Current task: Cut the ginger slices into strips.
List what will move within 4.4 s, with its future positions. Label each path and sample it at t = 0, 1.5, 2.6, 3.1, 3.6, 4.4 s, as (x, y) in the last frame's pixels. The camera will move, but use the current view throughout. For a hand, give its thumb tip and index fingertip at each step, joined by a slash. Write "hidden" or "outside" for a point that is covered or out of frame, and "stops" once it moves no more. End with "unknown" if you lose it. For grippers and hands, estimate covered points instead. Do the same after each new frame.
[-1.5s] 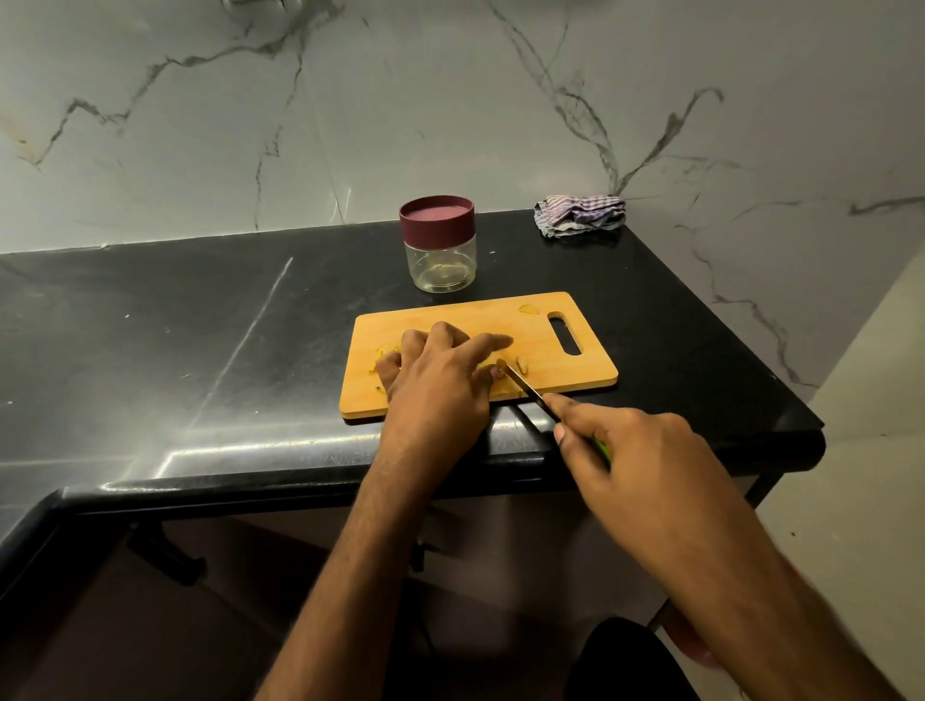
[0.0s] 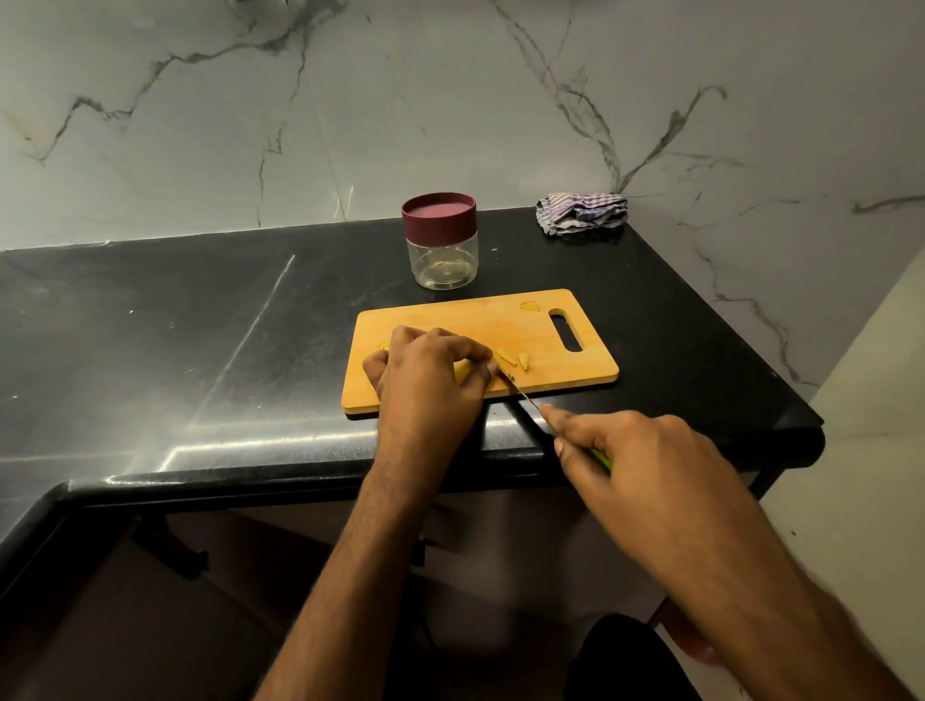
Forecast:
green-handled knife: (541, 412) (504, 369) (526, 393) (538, 384) (507, 379) (515, 387)
left hand: (494, 355)/(488, 343) (487, 355)/(486, 344) (488, 357)/(507, 345) (482, 356)/(482, 320) (482, 356)/(482, 350) (482, 359)/(481, 348)
right hand: (553, 427)/(536, 381) (512, 378)/(501, 349) (541, 408)/(528, 358) (551, 397)/(539, 350) (516, 390)/(507, 350) (531, 400)/(515, 360)

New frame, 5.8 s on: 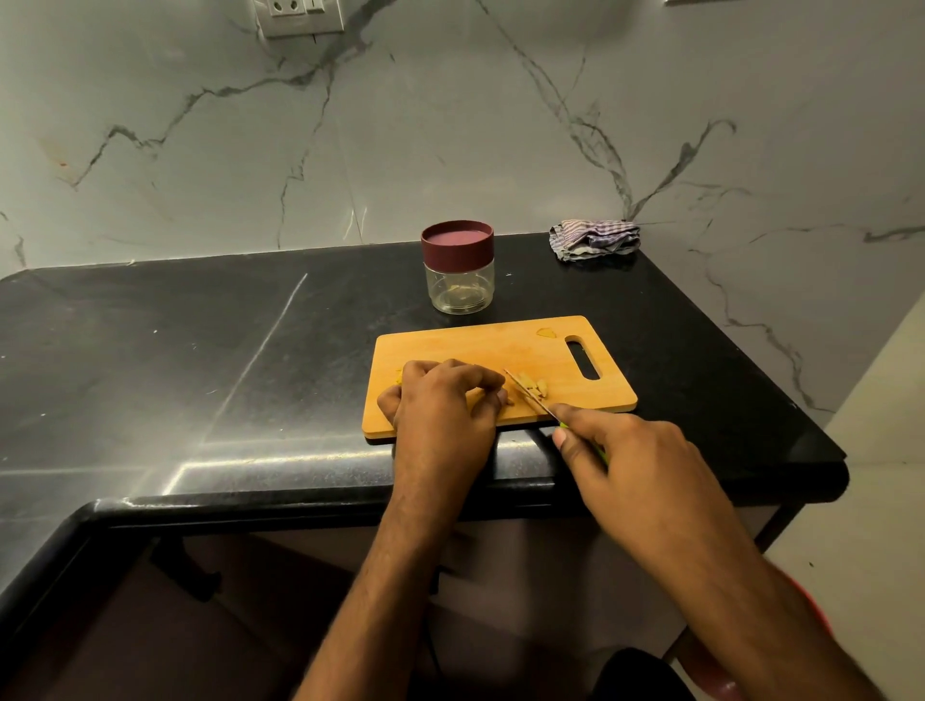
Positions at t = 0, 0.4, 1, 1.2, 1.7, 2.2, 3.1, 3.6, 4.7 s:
green-handled knife: (548, 411) (545, 420) (533, 406) (528, 410) (524, 413) (533, 429) (545, 427) (526, 420) (531, 436)
left hand: (501, 383)/(501, 372) (505, 384)/(525, 372) (496, 386)/(494, 375) (497, 385)/(495, 380) (496, 384)/(468, 357) (496, 386)/(466, 361) (493, 383)/(495, 357) (491, 383)/(464, 342) (494, 387)/(463, 349)
right hand: (555, 422)/(549, 382) (551, 430)/(543, 389) (542, 415)/(535, 379) (537, 424)/(530, 386) (536, 422)/(527, 389) (545, 437)/(533, 399) (548, 428)/(542, 386) (535, 421)/(525, 392) (535, 438)/(528, 423)

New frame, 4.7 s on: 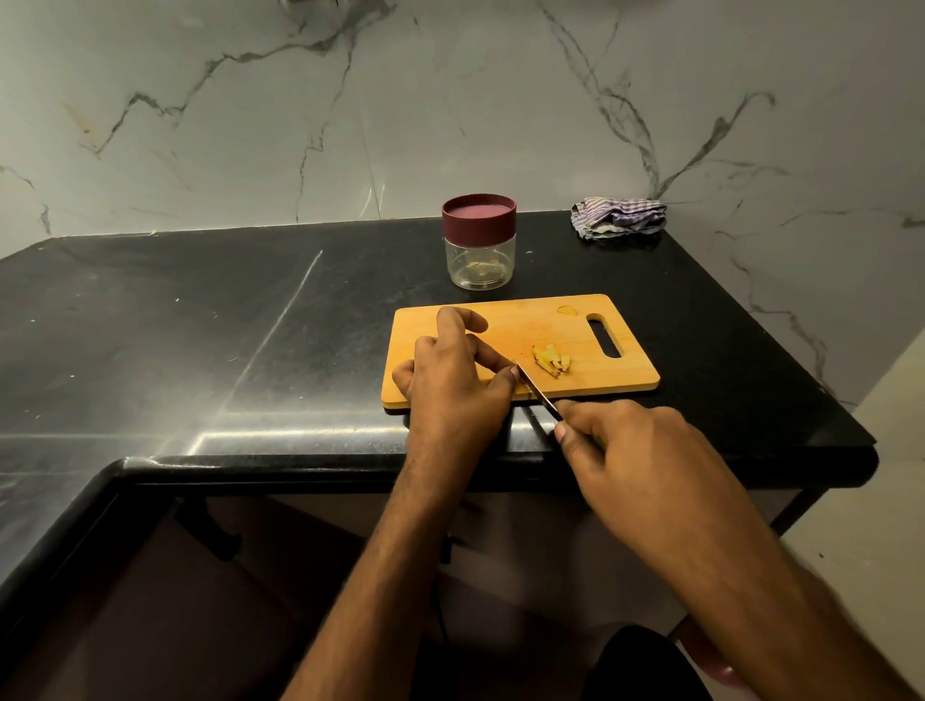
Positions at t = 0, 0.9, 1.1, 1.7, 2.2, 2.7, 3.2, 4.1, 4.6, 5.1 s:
green-handled knife: (551, 409) (559, 392) (560, 396) (503, 374) (509, 377) (551, 372) (578, 337) (585, 346) (562, 370) (573, 398)
left hand: (513, 361)/(483, 322) (471, 346)/(475, 319) (474, 347)/(477, 321) (470, 353)/(452, 321) (464, 357)/(445, 318) (496, 359)/(478, 332) (523, 366)/(514, 344) (538, 352)/(528, 347) (504, 354)/(502, 351) (510, 356)/(510, 348)
right hand: (555, 410)/(547, 396) (559, 394)/(554, 358) (568, 398)/(561, 387) (507, 372)/(503, 357) (526, 384)/(516, 374) (567, 375)/(559, 365) (597, 341)/(591, 333) (596, 352)/(595, 331) (575, 376)/(567, 351) (581, 406)/(570, 376)

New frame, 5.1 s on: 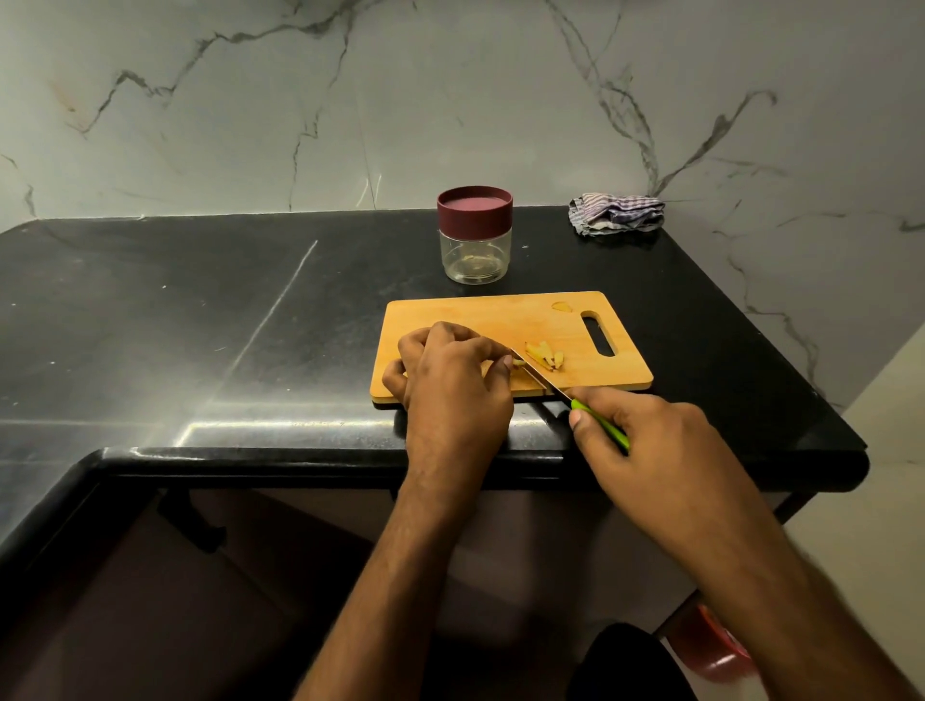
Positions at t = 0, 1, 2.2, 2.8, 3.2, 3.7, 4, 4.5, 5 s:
green-handled knife: (567, 397) (564, 402) (541, 375) (559, 391) (542, 379) (532, 372) (533, 373) (533, 378) (552, 409)
right hand: (574, 405)/(564, 374) (573, 408)/(558, 385) (564, 381)/(548, 365) (567, 402)/(556, 363) (555, 389)/(549, 372) (551, 386)/(530, 365) (547, 393)/(535, 357) (548, 399)/(532, 362) (563, 425)/(545, 386)

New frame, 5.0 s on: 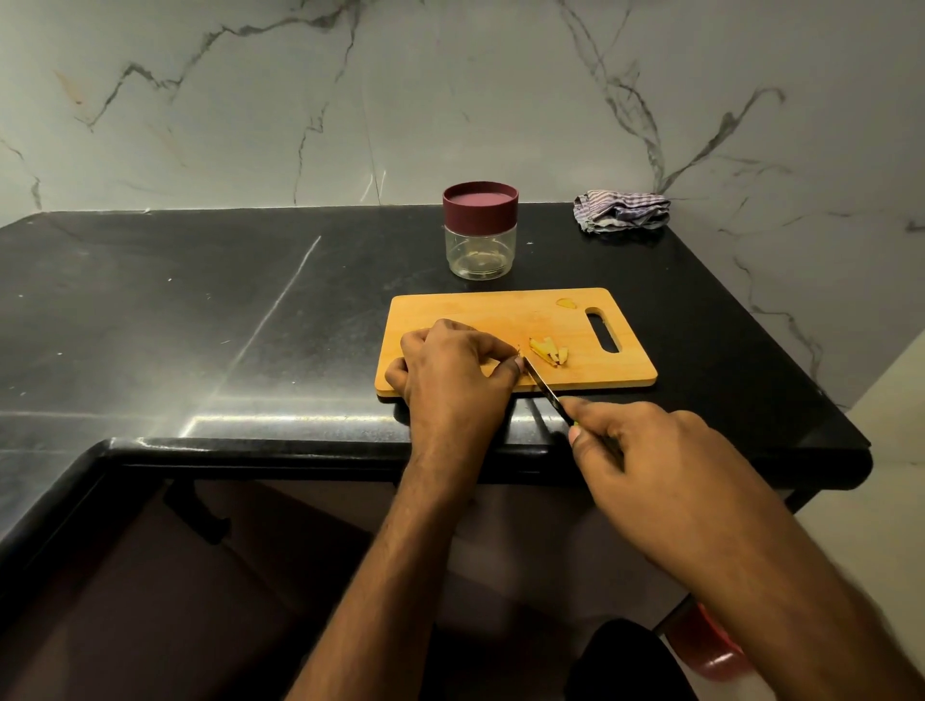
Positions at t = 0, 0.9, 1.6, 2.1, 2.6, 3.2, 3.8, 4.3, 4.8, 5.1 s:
green-handled knife: (556, 403) (551, 399) (528, 393) (523, 377) (530, 379) (582, 376) (568, 381) (563, 383) stops
left hand: (518, 350)/(509, 347) (473, 344)/(483, 323) (462, 344)/(474, 319) (461, 340)/(458, 317) (450, 338)/(462, 316) (531, 347)/(517, 330) (512, 350)/(504, 310) (519, 349)/(502, 307) (521, 348)/(505, 310) (527, 348)/(504, 312)
right hand: (568, 419)/(550, 381) (557, 411)/(540, 362) (538, 400)/(524, 367) (536, 388)/(527, 355) (547, 389)/(537, 358) (598, 387)/(590, 358) (588, 389)/(577, 359) (580, 394)/(569, 362) (587, 388)/(576, 357) (578, 395)/(566, 365)

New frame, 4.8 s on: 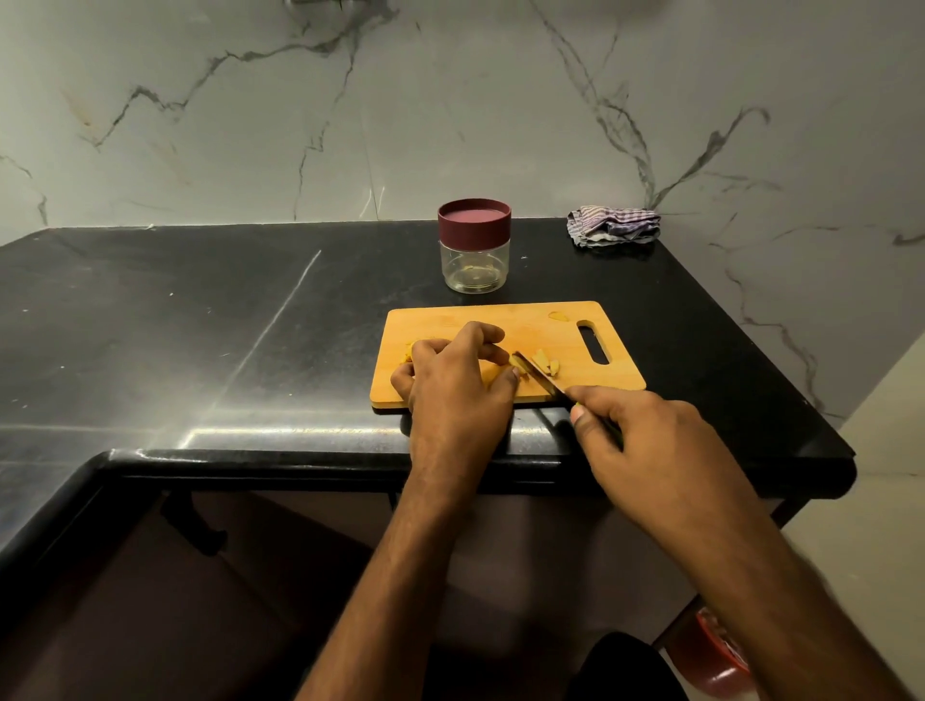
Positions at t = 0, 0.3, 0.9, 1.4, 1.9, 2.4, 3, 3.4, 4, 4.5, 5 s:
green-handled knife: (556, 393) (556, 399) (552, 396) (539, 385) (538, 381) (537, 383) (549, 398) (544, 393) (539, 407) (537, 390) (533, 401)
left hand: (513, 360)/(497, 323) (519, 360)/(497, 325) (515, 360)/(499, 335) (515, 360)/(477, 313) (517, 360)/(477, 314) (514, 361)/(483, 314) (517, 358)/(482, 315) (516, 356)/(476, 315) (470, 353)/(444, 316) (455, 350)/(456, 323) (475, 368)/(496, 352)
right hand: (575, 399)/(566, 368) (567, 406)/(556, 377) (564, 402)/(553, 369) (555, 391)/(543, 370) (553, 395)/(541, 366) (548, 390)/(535, 369) (558, 407)/(552, 373) (554, 405)/(541, 376) (546, 420)/(537, 379) (536, 394)/(532, 362) (539, 414)/(527, 376)

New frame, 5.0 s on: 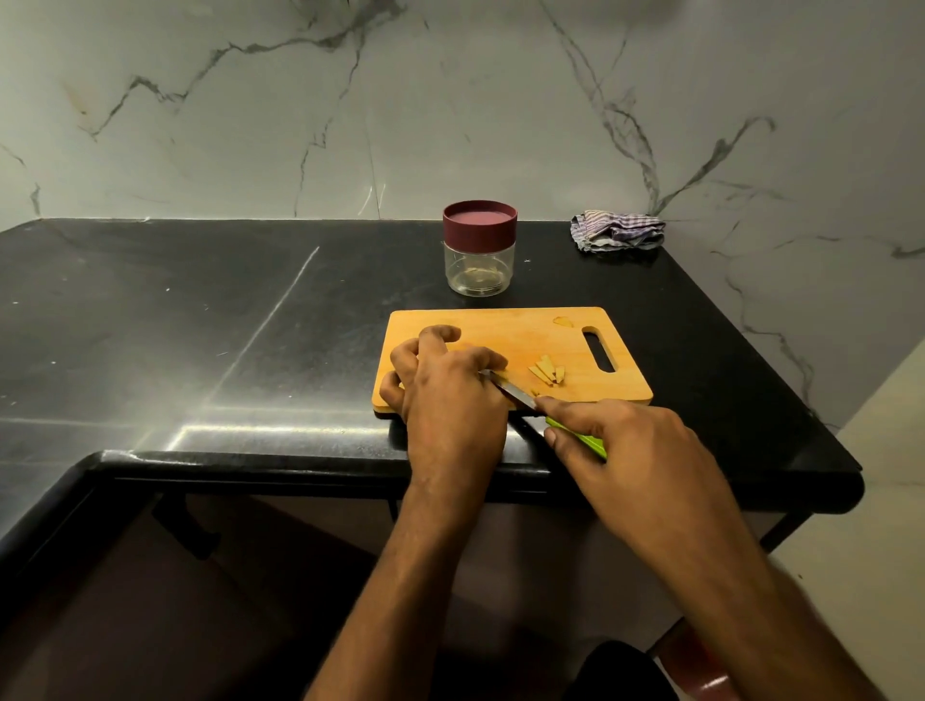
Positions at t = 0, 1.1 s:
green-handled knife: (541, 409) (571, 410)
left hand: (480, 374)/(501, 357) (491, 359)/(492, 354)
right hand: (547, 423)/(534, 383) (577, 416)/(569, 379)

